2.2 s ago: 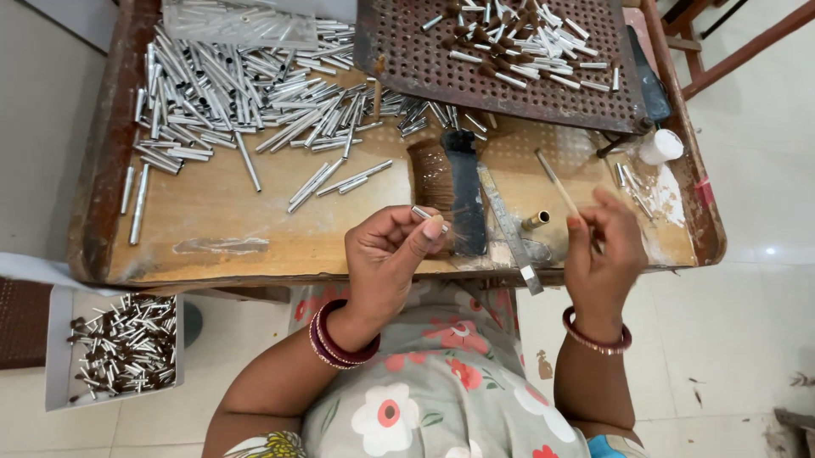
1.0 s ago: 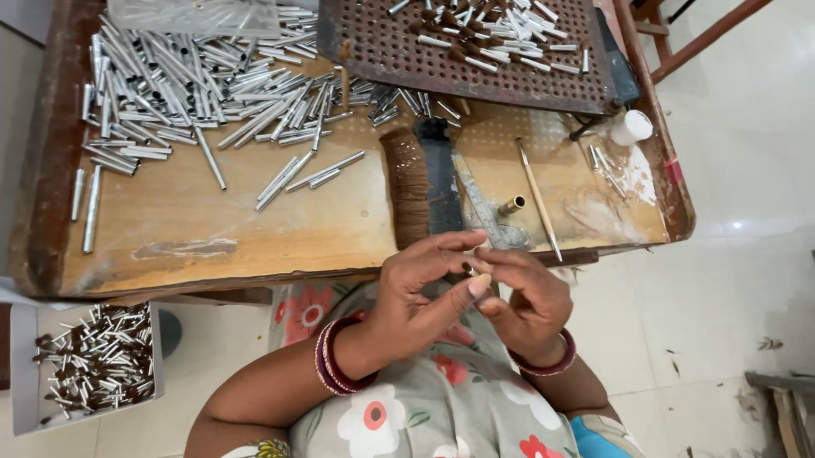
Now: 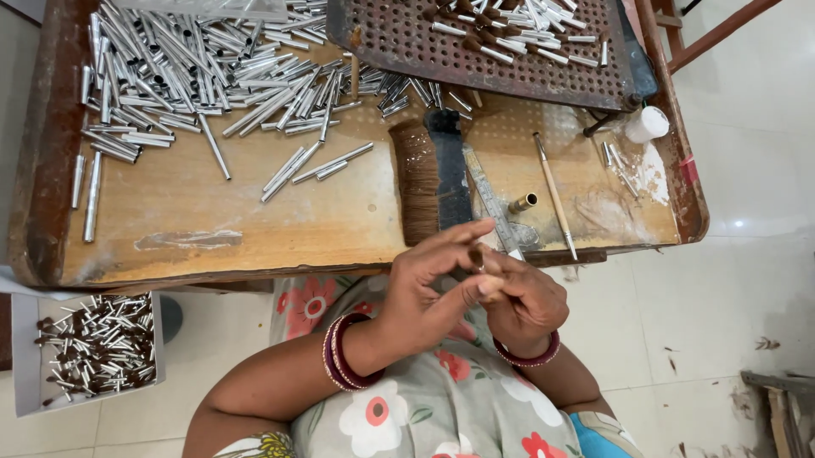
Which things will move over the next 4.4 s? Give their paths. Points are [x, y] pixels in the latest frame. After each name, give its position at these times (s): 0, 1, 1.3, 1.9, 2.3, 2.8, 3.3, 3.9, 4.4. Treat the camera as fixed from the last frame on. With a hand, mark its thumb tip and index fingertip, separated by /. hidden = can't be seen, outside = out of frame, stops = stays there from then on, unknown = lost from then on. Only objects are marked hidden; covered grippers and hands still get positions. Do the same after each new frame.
short silver ferrule with brown bristles: [481, 266] [525, 278] [526, 282] [470, 240] [526, 72] hidden hidden hidden hidden
left hand: [474, 270]/[479, 246] [482, 320]/[472, 300] [476, 325]/[474, 296] [475, 259]/[475, 263] [400, 180]/[387, 152] [377, 162]/[374, 163] [353, 119]/[348, 95] [336, 84]/[336, 74] [301, 97]/[314, 98]
right hand: [481, 286]/[490, 275] [538, 293]/[539, 285] [538, 299]/[535, 288] [473, 297]/[473, 291] [535, 93]/[541, 88] [573, 147]/[608, 122] [635, 152]/[608, 152] [614, 146]/[595, 154] [615, 146]/[600, 153]

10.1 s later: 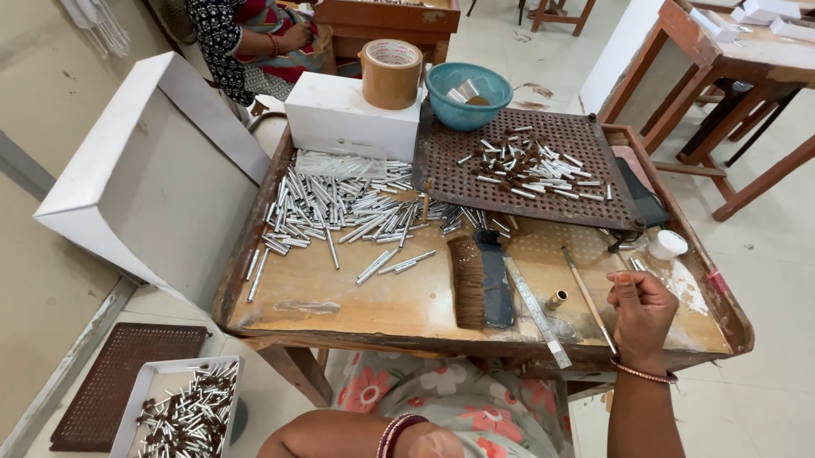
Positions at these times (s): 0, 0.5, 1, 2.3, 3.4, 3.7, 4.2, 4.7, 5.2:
small tuft of brown bristles: hidden hidden hidden hidden [461, 347] [488, 335] [500, 350] [564, 326] [550, 323]
right hand: [624, 276]/[615, 277] [622, 276]/[613, 278] [624, 279]/[615, 283] [491, 366]/[508, 351] [467, 347]/[474, 347] [488, 338]/[497, 335] [500, 361]/[512, 357] [574, 318]/[574, 317] [556, 321]/[556, 319]

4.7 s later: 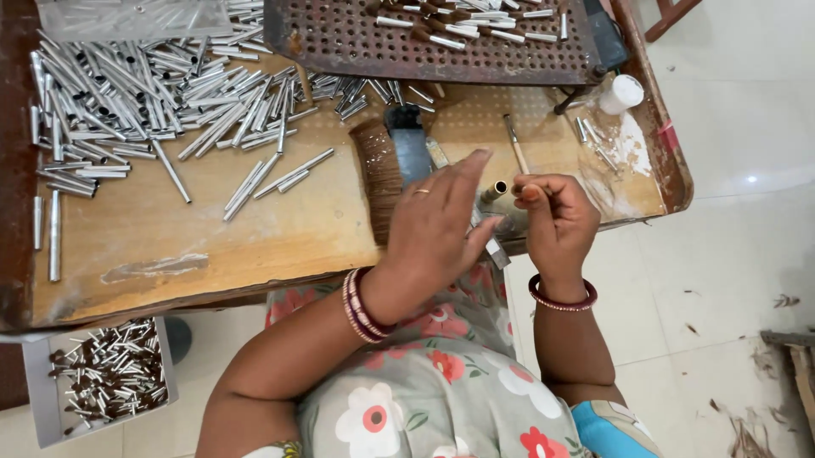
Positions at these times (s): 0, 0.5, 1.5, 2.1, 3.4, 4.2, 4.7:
small brass cylinder: [494, 192] [504, 194] [520, 198] [516, 180] [518, 170] [513, 174] [506, 189]
left hand: [502, 209]/[481, 152] [490, 202]/[506, 146] [390, 222]/[355, 151] [352, 169]/[345, 180] [357, 176]/[343, 164] [357, 180]/[343, 165] [354, 183]/[341, 169]
right hand: [532, 185]/[531, 181] [510, 189]/[509, 187] [499, 199]/[507, 181] [500, 184]/[519, 175] [500, 184]/[520, 174] [496, 185]/[516, 180] [513, 171]/[525, 155]

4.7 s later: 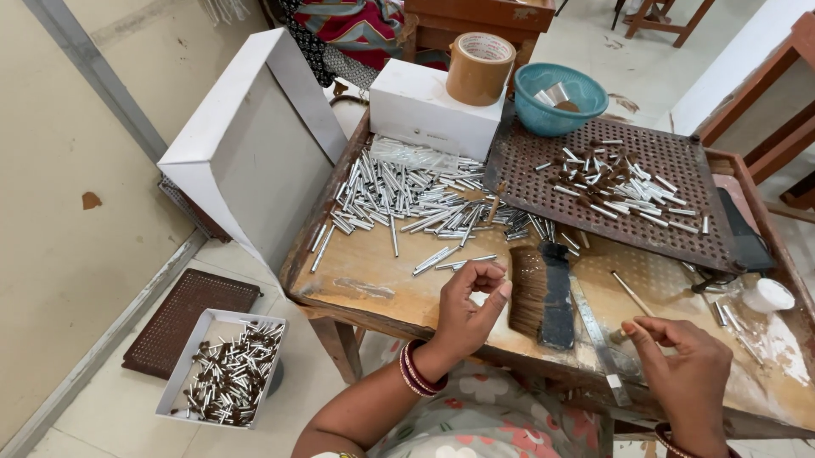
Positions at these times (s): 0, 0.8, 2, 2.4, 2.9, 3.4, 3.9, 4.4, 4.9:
small tuft of brown bristles: hidden [629, 361] [635, 375] [631, 372] [630, 369] [633, 373] [631, 376] [626, 381] [629, 386]
left hand: [508, 287]/[500, 277] [604, 348]/[608, 346] [410, 231]/[418, 227] [434, 217]/[438, 216] [459, 203]/[460, 202] [441, 192]/[442, 181] [574, 323]/[576, 317] [586, 417]/[593, 407] [243, 415]/[245, 404]
right hand: [629, 324]/[642, 315] [661, 367]/[651, 363] [648, 373]/[650, 375] [641, 372]/[644, 374] [640, 365]/[638, 370] [644, 373]/[641, 378] [642, 371]/[642, 376] [640, 380]/[642, 383] [638, 386]/[641, 384]

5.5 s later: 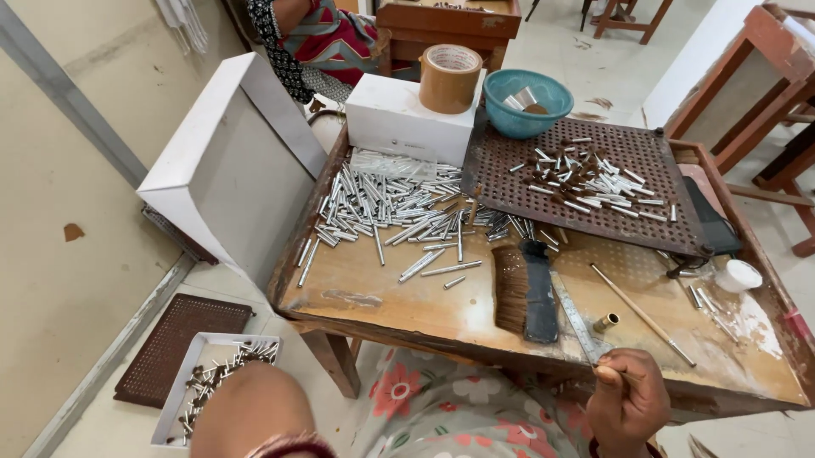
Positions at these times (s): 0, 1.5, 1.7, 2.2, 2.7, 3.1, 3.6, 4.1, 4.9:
thin wooden stick with metal tip: [643, 316] [643, 316] [643, 316] [643, 316] [643, 316] [643, 316] [643, 316] [634, 329] [546, 354]
small tuft of brown bristles: [599, 366] [562, 369] [559, 370] [554, 367] [549, 366] [549, 365] hidden hidden [486, 317]
short silver ferrule tube: hidden [550, 364] [548, 364] [546, 365] [536, 364] [539, 366] [538, 363] [502, 327] [501, 328]
left hand: [390, 390]/[391, 381] [530, 366]/[542, 356] [531, 365]/[539, 353] [535, 369]/[538, 353] [526, 366]/[527, 354] [534, 372]/[532, 357] [534, 370]/[536, 352] [501, 333]/[502, 329] [501, 332]/[502, 333]
right hand: [604, 364]/[608, 365] [580, 372]/[578, 365] [577, 367]/[568, 363] [561, 368]/[561, 363] [541, 415]/[560, 346] [548, 413]/[551, 349] [553, 388]/[556, 372] [638, 339]/[653, 337] [567, 367]/[575, 359]

